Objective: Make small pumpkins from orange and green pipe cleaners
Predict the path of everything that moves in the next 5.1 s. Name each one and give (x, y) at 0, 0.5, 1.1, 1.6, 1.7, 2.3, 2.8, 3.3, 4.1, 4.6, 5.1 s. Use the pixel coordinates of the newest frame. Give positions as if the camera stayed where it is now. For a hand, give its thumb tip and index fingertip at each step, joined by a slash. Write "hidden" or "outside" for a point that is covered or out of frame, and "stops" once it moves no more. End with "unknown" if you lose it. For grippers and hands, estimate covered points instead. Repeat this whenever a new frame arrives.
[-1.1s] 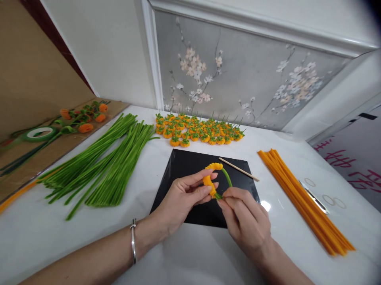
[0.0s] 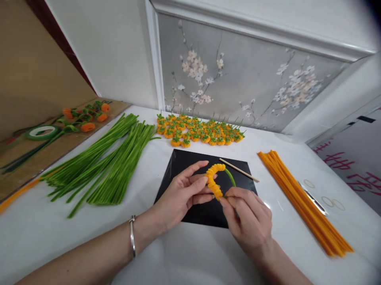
orange pipe cleaner coil on green stem: (214, 178) (215, 179) (215, 181) (216, 179) (214, 178) (217, 193) (218, 194) (214, 192) (212, 196) (212, 200) (217, 198)
left hand: (210, 180)/(210, 166) (215, 185)/(211, 181) (213, 184)/(209, 178) (217, 191)/(214, 182) (215, 187)/(210, 180) (215, 199)/(219, 189) (217, 199)/(221, 197) (213, 196)/(219, 188) (218, 202)/(215, 194) (225, 213)/(221, 198) (214, 201)/(217, 199)
right hand: (225, 198)/(224, 204) (224, 200)/(223, 205) (229, 197)/(227, 207) (225, 198)/(222, 203) (224, 198)/(220, 200) (237, 193)/(231, 199) (237, 192)/(230, 197) (237, 195)/(226, 198) (233, 198)/(223, 199) (234, 199)/(222, 200) (235, 197)/(223, 197)

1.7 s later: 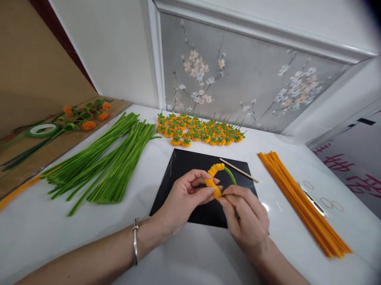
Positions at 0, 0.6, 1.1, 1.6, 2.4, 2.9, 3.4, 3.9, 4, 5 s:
orange pipe cleaner coil on green stem: (215, 178) (217, 193) (218, 193) (214, 192) (213, 196) (212, 199) (218, 198) (215, 200) (216, 197) (213, 199)
left hand: (215, 187)/(211, 180) (215, 199)/(219, 189) (218, 198)/(222, 197) (213, 196)/(220, 188) (218, 201)/(215, 194) (225, 213)/(221, 197) (214, 201)/(218, 199) (215, 203)/(216, 202) (215, 200)/(215, 198) (214, 198)/(216, 201)
right hand: (224, 198)/(220, 200) (237, 193)/(231, 199) (237, 192)/(230, 198) (238, 195)/(226, 198) (233, 198)/(223, 199) (234, 199)/(222, 200) (235, 197)/(223, 197) (233, 200)/(220, 201) (234, 198)/(225, 196) (232, 207)/(220, 199)

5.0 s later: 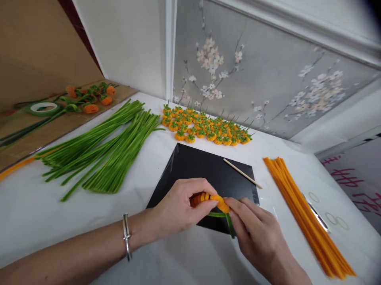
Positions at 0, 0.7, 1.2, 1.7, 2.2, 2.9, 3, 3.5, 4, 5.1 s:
orange pipe cleaner coil on green stem: (214, 201) (218, 199) (216, 203) (220, 180) (221, 200) (220, 205) (220, 204) (217, 200) (216, 198) (214, 216)
left hand: (216, 201)/(217, 204) (222, 211)/(219, 196) (215, 203)/(216, 204) (221, 193)/(218, 184) (219, 203)/(225, 203) (217, 200)/(225, 204) (218, 197)/(223, 201) (211, 186)/(216, 188) (212, 193)/(215, 179) (226, 243)/(232, 201)
right hand: (233, 212)/(221, 202) (239, 206)/(230, 202) (232, 210)/(222, 204) (223, 208)/(216, 201) (236, 198)/(229, 200) (231, 197)/(229, 204) (235, 195)/(233, 201) (235, 194)/(226, 188) (232, 199)/(220, 190) (227, 203)/(222, 212)

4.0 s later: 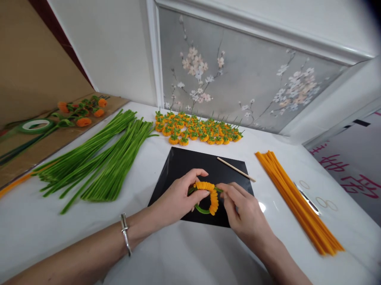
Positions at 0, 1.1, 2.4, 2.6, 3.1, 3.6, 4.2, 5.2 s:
orange pipe cleaner coil on green stem: (211, 196) (210, 211) (201, 188) (203, 191) (208, 190) (209, 192) (215, 192) (207, 192)
left hand: (207, 191)/(209, 178) (221, 235)/(225, 195) (198, 192)/(212, 181) (198, 196)/(212, 171) (208, 198)/(212, 180) (208, 199)/(213, 181) (206, 188)/(210, 183) (212, 184)/(208, 195)
right hand: (226, 194)/(214, 188) (221, 198)/(217, 207) (242, 190)/(240, 192) (223, 195)/(221, 184) (225, 191)/(222, 192) (220, 192)/(215, 193) (228, 183)/(221, 178) (222, 186)/(215, 175)

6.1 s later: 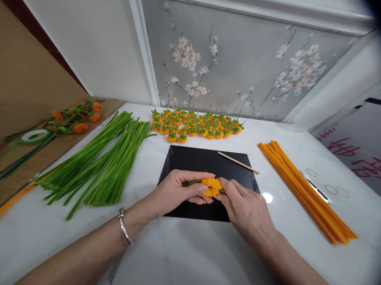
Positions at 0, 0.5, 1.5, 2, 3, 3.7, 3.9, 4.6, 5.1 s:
orange pipe cleaner coil on green stem: (212, 187) (210, 193) (205, 196) (207, 194) (203, 195) (197, 192) (199, 193) (216, 184) (213, 184)
left hand: (211, 187)/(215, 177) (210, 207)/(215, 171) (219, 197)/(210, 197) (223, 213)/(217, 184) (214, 206)/(215, 192) (214, 202)/(205, 196) (217, 200)/(208, 196) (210, 192)/(213, 179) (211, 186)/(214, 175)
right hand: (220, 192)/(216, 185) (221, 194)/(226, 208) (224, 209)/(213, 218) (222, 200)/(214, 202) (229, 193)/(220, 192) (230, 195)/(222, 196) (219, 197)/(210, 190) (224, 187)/(224, 198) (226, 186)/(229, 204)

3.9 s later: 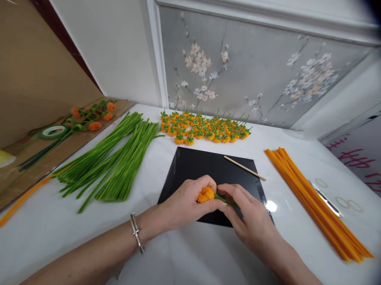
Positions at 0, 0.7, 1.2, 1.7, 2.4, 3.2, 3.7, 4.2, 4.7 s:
orange pipe cleaner coil on green stem: (206, 195) (224, 187) (221, 187) (219, 188) (220, 197) (221, 187) (223, 195) (222, 192) (226, 188)
left hand: (225, 203)/(214, 198) (218, 194)/(220, 182) (219, 188)/(222, 178) (220, 183)/(219, 180) (220, 188)/(226, 189) (222, 197)/(225, 183) (230, 214)/(231, 186) (224, 201)/(228, 184) (217, 188)/(217, 186)
right hand: (226, 200)/(217, 192) (232, 190)/(231, 202) (233, 189)/(236, 207) (228, 197)/(223, 198) (230, 200)/(227, 202) (228, 200)/(229, 188) (241, 201)/(233, 199) (236, 201)/(238, 197) (238, 193)/(235, 196)

